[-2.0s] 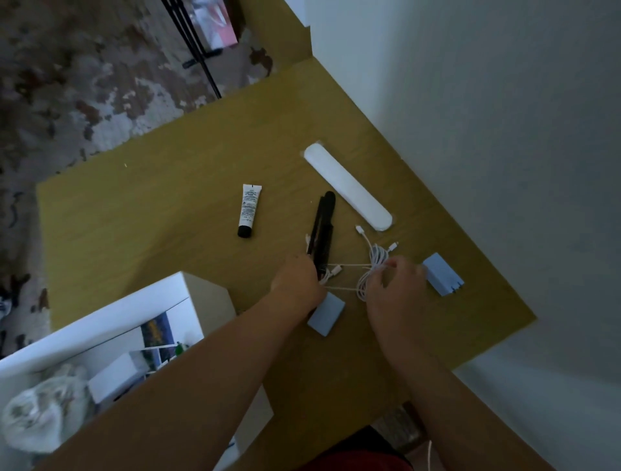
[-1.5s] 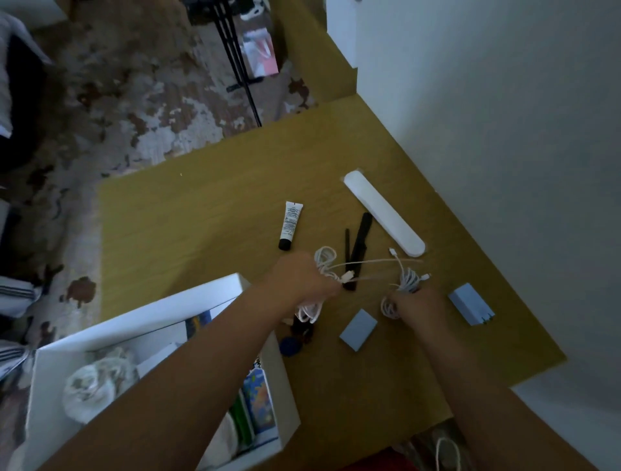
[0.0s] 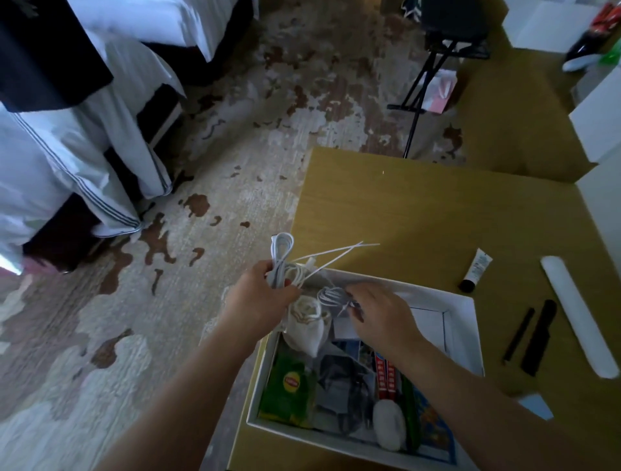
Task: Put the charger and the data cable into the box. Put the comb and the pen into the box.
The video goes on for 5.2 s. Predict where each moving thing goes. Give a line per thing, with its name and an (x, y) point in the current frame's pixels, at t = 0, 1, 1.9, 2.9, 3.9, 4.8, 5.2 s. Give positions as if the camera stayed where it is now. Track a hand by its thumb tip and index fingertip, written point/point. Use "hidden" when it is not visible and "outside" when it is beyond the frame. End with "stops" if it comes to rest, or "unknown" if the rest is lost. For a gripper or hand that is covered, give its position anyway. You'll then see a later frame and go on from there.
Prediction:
white looped data cable: (281, 264) (341, 254) (388, 256) (354, 309) (355, 305) (360, 303) (316, 289)
white coiled data cable: (335, 296) hidden (398, 293) (404, 316) (393, 316) (387, 312) (395, 313)
left hand: (295, 290)/(293, 278) (358, 282)/(348, 260) (388, 263)/(398, 275) (330, 291)/(344, 289) (341, 290)/(351, 287) (342, 301)/(363, 296) (433, 288)/(459, 286)
right hand: (353, 310)/(349, 293) (370, 286)/(354, 272) (395, 307)/(395, 289) (411, 324)/(405, 310) (411, 321)/(398, 310) (411, 315)/(404, 293) (491, 332)/(490, 315)

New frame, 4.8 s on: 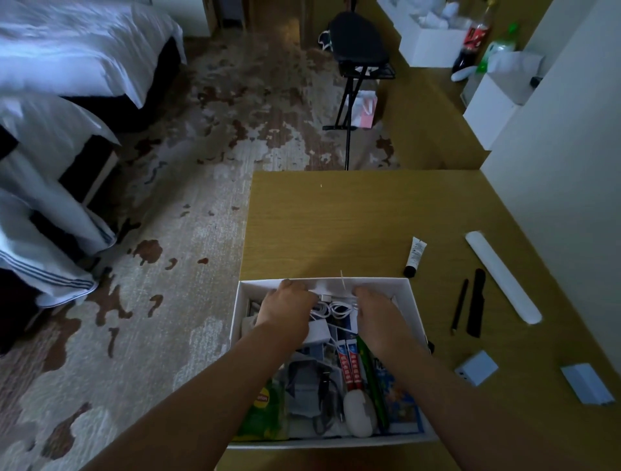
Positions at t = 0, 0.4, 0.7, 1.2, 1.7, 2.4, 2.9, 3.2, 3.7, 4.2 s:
white looped data cable: (318, 308) (299, 303) stops
light blue charger: (476, 368) (476, 368) (476, 368) (484, 366) (506, 357) (357, 293) (307, 354) (330, 357) (339, 348) (318, 350)
light blue charger: (587, 384) (587, 384) (587, 384) (583, 382) (576, 377) (434, 284) (368, 336) (367, 348) stops
left hand: (297, 307)/(316, 299) (364, 274)/(386, 268) (486, 316)/(497, 311) (498, 391)/(479, 332) (513, 362)/(503, 337) (376, 302)/(360, 267) (315, 358)/(306, 337) (327, 352)/(324, 340) (340, 346)/(335, 337) (302, 350)/(313, 337)
right hand: (362, 307)/(352, 288) (424, 302)/(420, 288) (555, 368)/(546, 368) (594, 396)/(608, 386) (573, 377)/(589, 374) (433, 290)/(436, 270) (363, 344)/(366, 328) (363, 354)/(366, 333) stops

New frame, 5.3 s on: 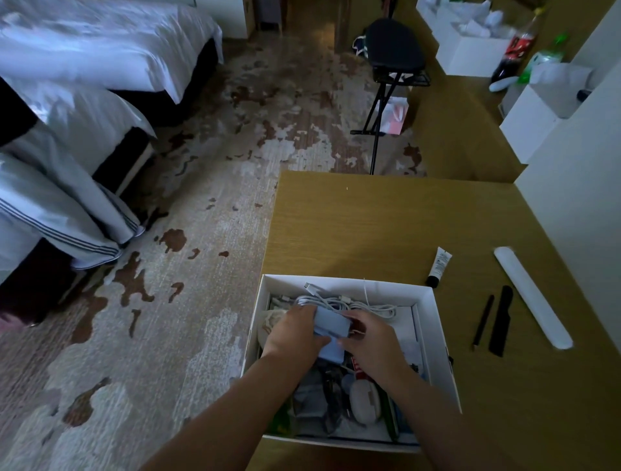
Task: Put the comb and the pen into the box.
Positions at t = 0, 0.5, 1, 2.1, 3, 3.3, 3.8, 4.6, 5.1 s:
keys with blue fob: hidden hidden hidden (427, 365) (398, 325) (363, 345) (358, 352) hidden hidden
left hand: (327, 330)/(320, 306) (315, 317)/(315, 294) (353, 277)/(361, 258) (466, 283)/(472, 283) (383, 276)/(372, 281) (383, 276)/(376, 283) (386, 276)/(380, 284) (487, 309)/(476, 311) (480, 328)/(472, 322)
right hand: (337, 337)/(341, 310) (331, 329)/(337, 302) (393, 331)/(385, 316) (430, 372)/(425, 345) (391, 326)/(390, 313) (363, 347)/(366, 346) (348, 352)/(358, 351) (499, 329)/(506, 333) (502, 348)/(505, 350)

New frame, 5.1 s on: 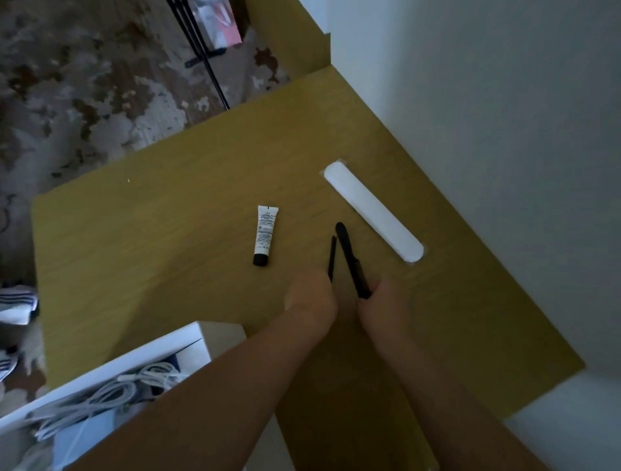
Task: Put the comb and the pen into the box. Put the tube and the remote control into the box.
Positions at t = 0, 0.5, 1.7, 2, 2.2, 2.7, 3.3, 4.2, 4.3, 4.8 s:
thin black pen: (332, 264) (241, 257) (196, 431) (187, 469) outside hidden hidden hidden hidden hidden
black comb: (352, 262) (309, 271) (227, 429) (219, 421) (221, 408) (238, 416) stops
white tube with black cap: (264, 235) (264, 235) (264, 235) (264, 235) (264, 235) (264, 235) (267, 231) (231, 227) (187, 250) (66, 449)
long white wrapped remote control: (374, 212) (374, 212) (374, 212) (374, 212) (374, 212) (374, 212) (365, 205) (364, 259) (346, 266) (176, 382)
left hand: (326, 288)/(321, 282) (242, 293)/(237, 300) outside/(206, 465) (180, 463)/(194, 453) (163, 454)/(183, 451) (140, 373)/(147, 381) (274, 234)/(264, 232) (214, 241)/(219, 217) (161, 268)/(171, 238) outside
right hand: (359, 294)/(363, 293) (320, 315)/(316, 302) outside/(205, 433) outside/(195, 431) outside/(196, 433) (210, 413)/(200, 398) (373, 247)/(380, 230) (370, 280)/(364, 271) (351, 295)/(342, 288) outside

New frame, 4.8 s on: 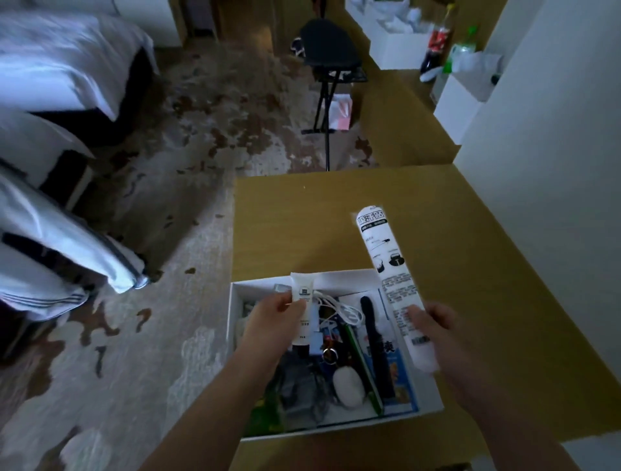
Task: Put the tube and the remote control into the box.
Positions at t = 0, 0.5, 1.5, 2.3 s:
white tube with black cap: (302, 309) (299, 368) (330, 385) (330, 385)
long white wrapped remote control: (396, 286) (380, 332) (365, 335) (316, 309)
left hand: (300, 301)/(311, 305) (296, 358)/(296, 348) (349, 295)/(345, 301) (281, 308)/(262, 305)
right hand: (407, 309)/(402, 313) (392, 343)/(389, 333) (381, 348)/(371, 344) (349, 312)/(339, 285)

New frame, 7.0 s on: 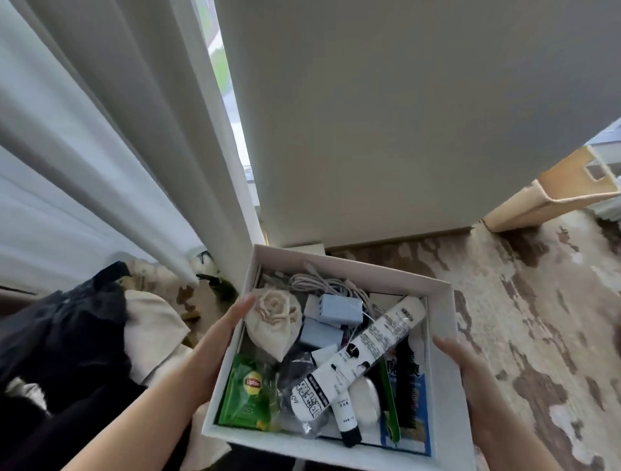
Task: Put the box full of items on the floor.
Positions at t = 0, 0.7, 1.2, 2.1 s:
white looped data cable: (310, 283) (286, 236) (276, 244) (276, 240)
white coiled data cable: (354, 292) (310, 237) (296, 240) (292, 238)
light blue charger: (320, 334) (294, 259) (287, 259) (285, 255)
light blue charger: (341, 310) (302, 246) (291, 249) (290, 245)
black comb: (407, 381) (337, 263) (319, 256) (313, 254)
white tube with black cap: (343, 408) (308, 281) (301, 273) (297, 270)
long white wrapped remote control: (357, 357) (315, 263) (303, 258) (300, 255)
white cardboard box: (340, 359) (306, 267) (298, 263) (294, 257)
left hand: (287, 297)/(283, 309) (251, 242)/(258, 249) (254, 257)/(261, 262) (259, 251)/(254, 246)
right hand: (428, 337)/(413, 343) (358, 265)/(358, 253) (333, 253)/(331, 251) (326, 249)/(326, 239)

